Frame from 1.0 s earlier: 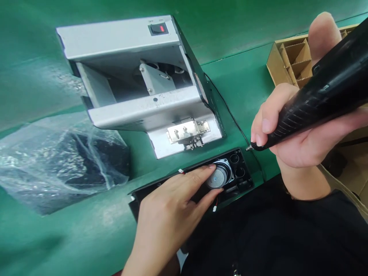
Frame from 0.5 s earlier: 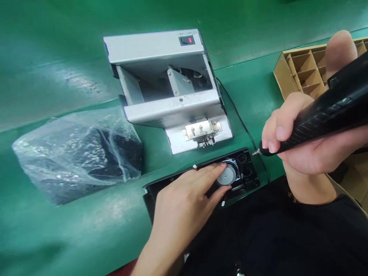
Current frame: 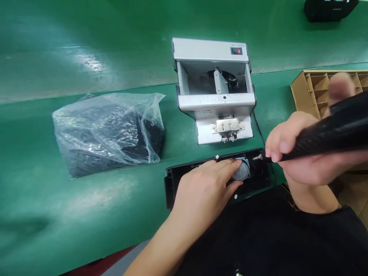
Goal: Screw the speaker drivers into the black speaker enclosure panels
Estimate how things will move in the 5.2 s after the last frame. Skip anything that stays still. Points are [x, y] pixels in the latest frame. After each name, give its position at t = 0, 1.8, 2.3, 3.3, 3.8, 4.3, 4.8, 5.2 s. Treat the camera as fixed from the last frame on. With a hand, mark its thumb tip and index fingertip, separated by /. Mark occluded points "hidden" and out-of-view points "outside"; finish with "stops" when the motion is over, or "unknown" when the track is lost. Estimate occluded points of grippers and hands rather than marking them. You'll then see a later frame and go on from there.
black electric screwdriver: [328, 136] hidden [282, 145] hidden hidden hidden [281, 191] [272, 190]
left hand: [232, 176]/[238, 164] [237, 177]/[238, 173] [237, 177]/[238, 172] [243, 182]/[245, 166] [243, 183]/[245, 167] [239, 180]/[241, 168] [240, 180]/[241, 168] [241, 178]/[243, 167]

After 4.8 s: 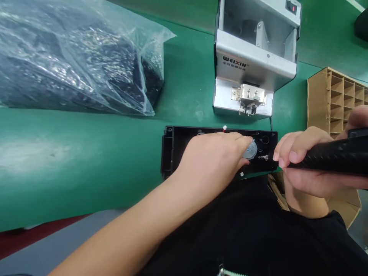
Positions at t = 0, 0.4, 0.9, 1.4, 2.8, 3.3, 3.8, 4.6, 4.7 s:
black electric screwdriver: [333, 156] [320, 155] [317, 158] [330, 188] hidden hidden outside hidden hidden
right hand: outside outside/[337, 127] outside/[340, 132] [347, 226]/[324, 159] unknown

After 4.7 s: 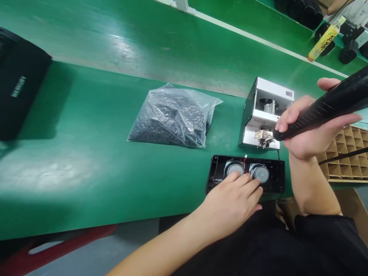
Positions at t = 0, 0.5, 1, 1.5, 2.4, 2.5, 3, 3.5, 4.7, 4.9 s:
black electric screwdriver: [327, 106] [321, 106] [324, 106] [306, 151] [282, 154] [282, 154] [285, 169] hidden [311, 185] [295, 195]
left hand: [261, 202]/[258, 191] [260, 199]/[256, 194] [260, 200]/[256, 194] [259, 195]/[256, 188] [256, 192]/[254, 186] [257, 191]/[253, 186] [259, 190]/[253, 191] [258, 193]/[254, 194] [244, 188]/[242, 191] [244, 190]/[241, 193]
right hand: outside/[320, 86] [359, 113]/[306, 90] [343, 124]/[310, 82] [355, 164]/[310, 124] [315, 181]/[271, 136] [316, 183]/[272, 136] [285, 184]/[267, 153] unknown

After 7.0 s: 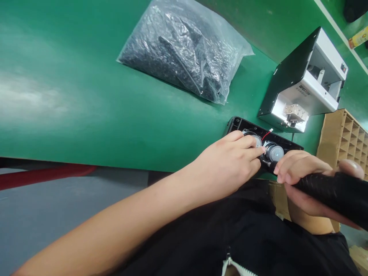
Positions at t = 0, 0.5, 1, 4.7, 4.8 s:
left hand: [257, 165]/[251, 167] [259, 165]/[251, 168] [258, 165]/[251, 168] [266, 178]/[263, 182] [266, 177]/[263, 181]
right hand: [304, 183]/[294, 173] [343, 186]/outside unknown

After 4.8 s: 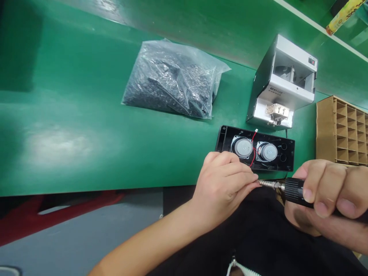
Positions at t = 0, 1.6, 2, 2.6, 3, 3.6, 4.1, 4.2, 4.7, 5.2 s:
black electric screwdriver: hidden hidden [311, 197] [321, 201] [364, 134] [355, 108] [343, 73] [343, 65] [342, 98] [323, 91]
left hand: [258, 176]/[256, 180] [239, 150]/[240, 156] [241, 150]/[242, 152] [237, 150]/[238, 155] [238, 149]/[241, 147] [237, 148]/[242, 144] [238, 151]/[240, 148] [237, 151]/[240, 148] [237, 149]/[240, 149] [235, 147]/[239, 151]

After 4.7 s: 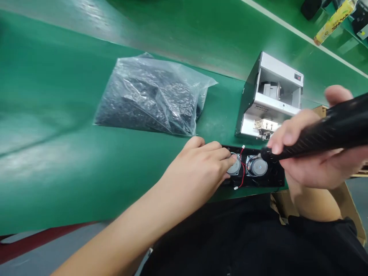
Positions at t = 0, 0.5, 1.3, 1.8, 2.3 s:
black electric screwdriver: [325, 133] [306, 122] [304, 127] [297, 154] [308, 141]
right hand: outside/[329, 92] [309, 151]/[276, 108] [320, 163]/[273, 114] [312, 193]/[264, 140] outside/[309, 105]

